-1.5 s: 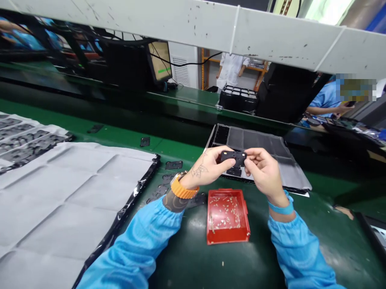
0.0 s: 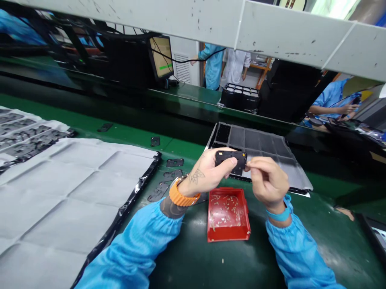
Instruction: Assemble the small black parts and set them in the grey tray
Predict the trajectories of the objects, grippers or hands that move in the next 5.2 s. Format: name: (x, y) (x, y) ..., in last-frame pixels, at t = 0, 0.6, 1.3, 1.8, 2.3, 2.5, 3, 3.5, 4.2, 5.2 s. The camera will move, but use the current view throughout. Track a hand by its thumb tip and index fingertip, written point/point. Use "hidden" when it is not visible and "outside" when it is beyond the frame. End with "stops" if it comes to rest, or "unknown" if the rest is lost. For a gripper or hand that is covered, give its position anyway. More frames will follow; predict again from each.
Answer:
small black plastic plate: (232, 161) (227, 155) (237, 166) (235, 168) (234, 170) (235, 171) (233, 170) (229, 166) (230, 160) (240, 166)
left hand: (239, 159)/(239, 160) (232, 157)/(233, 157) (241, 171)/(247, 170) (239, 175)/(247, 173) (239, 177)/(244, 177) (238, 177)/(241, 179) (238, 177)/(242, 175) (231, 167)/(232, 167) (239, 159)/(233, 156) (246, 167)/(240, 170)
right hand: (252, 168)/(248, 168) (240, 185)/(242, 190) (241, 175)/(234, 165) (242, 177)/(231, 166) (243, 179)/(232, 171) (243, 179)/(231, 175) (242, 179)/(231, 169) (248, 177)/(251, 180) (239, 172)/(244, 176) (248, 161)/(244, 161)

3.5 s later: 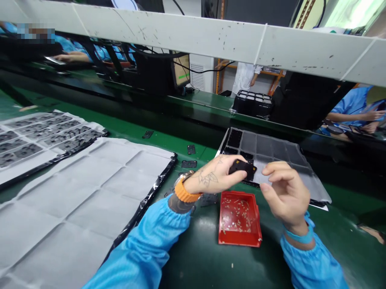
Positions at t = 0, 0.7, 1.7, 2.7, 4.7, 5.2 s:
small black plastic plate: (243, 169) (245, 163) (253, 170) (255, 169) hidden hidden
small black plastic plate: (191, 149) (191, 149) (191, 149) (191, 149) hidden (182, 186)
left hand: (245, 171)/(246, 171) (253, 164)/(247, 160) (260, 172)/(253, 175) (250, 165)/(252, 163) unknown
right hand: (262, 182)/(265, 184) (252, 176)/(257, 180) (262, 166)/(257, 166) (266, 163)/(261, 166) unknown

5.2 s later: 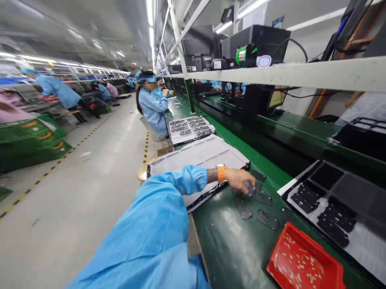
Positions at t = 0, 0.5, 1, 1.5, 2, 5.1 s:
small black plastic plate: hidden hidden outside outside outside (381, 230)
small black plastic plate: (249, 188) (245, 192) (240, 199) stops
left hand: (248, 192)/(251, 186) (245, 207)/(252, 196) outside outside/(378, 213) outside unknown

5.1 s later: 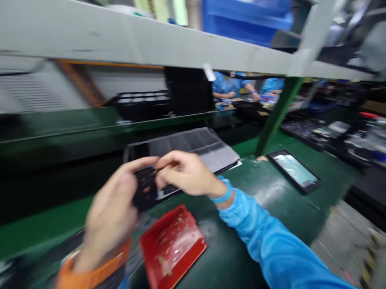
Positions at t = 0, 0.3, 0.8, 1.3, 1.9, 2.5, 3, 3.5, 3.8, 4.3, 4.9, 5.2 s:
small black plastic plate: (145, 189) (127, 191) (135, 192) (141, 189) (127, 185) (169, 148) (167, 151) (166, 139) (161, 142) (157, 143) stops
small black plastic plate: hidden hidden hidden hidden hidden (136, 233) (136, 233) (136, 233) (136, 233) (136, 233) (142, 228) (120, 191)
right hand: (154, 176)/(157, 170) (155, 191)/(158, 196) (154, 201)/(160, 208) (156, 200)/(165, 203) (146, 188)/(155, 190) (171, 142)/(174, 143) (165, 149)/(168, 144) (160, 141)/(162, 137) (161, 145)/(162, 140) (158, 138)/(156, 135) (168, 164)/(166, 166) (136, 185)/(133, 177)

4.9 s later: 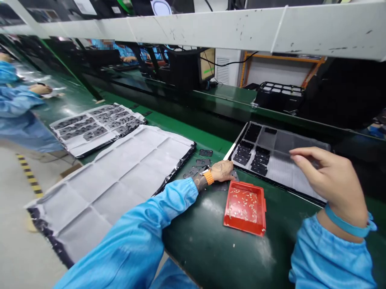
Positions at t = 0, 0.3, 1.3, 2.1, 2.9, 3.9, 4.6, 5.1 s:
small black plastic plate: (234, 175) (256, 148) (256, 147) (253, 148) (254, 151) (254, 150) (244, 141) (257, 142)
left hand: (236, 177)/(231, 171) (257, 153)/(260, 149) (262, 152)/(272, 151) (254, 151)/(262, 150) (255, 153)/(264, 152) (255, 153)/(265, 149) (250, 144)/(257, 142) (259, 149)/(266, 126)
right hand: (296, 156)/(290, 155) (265, 152)/(266, 146) (271, 156)/(257, 142) (264, 158)/(253, 144) (263, 159)/(253, 147) (265, 162)/(253, 147) (270, 167)/(272, 169) (254, 187)/(261, 197)

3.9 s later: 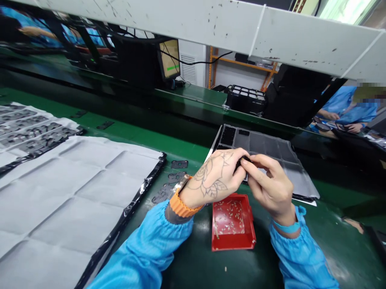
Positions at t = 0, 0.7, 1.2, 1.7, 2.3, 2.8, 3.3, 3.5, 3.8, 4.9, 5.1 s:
small black plastic plate: (241, 163) (229, 155) (242, 154) (254, 165) (255, 166) (250, 167) (250, 162) (250, 164) (240, 152) (244, 156) (250, 162)
left hand: (241, 165)/(250, 159) (235, 156)/(242, 153) (245, 160)/(248, 134) (254, 173)/(266, 163) (250, 171)/(263, 161) (251, 173)/(263, 165) (250, 168)/(259, 161) (247, 168)/(259, 159) (236, 154)/(244, 145) (241, 148)/(246, 147) (246, 150)/(251, 153)
right hand: (251, 172)/(240, 161) (258, 179)/(262, 182) (243, 202)/(251, 212) (262, 170)/(254, 165) (258, 173)/(250, 163) (257, 173)/(250, 166) (261, 174)/(255, 174) (259, 173)/(255, 169) (251, 183)/(257, 191) (235, 197)/(244, 202) (259, 165)/(257, 158)

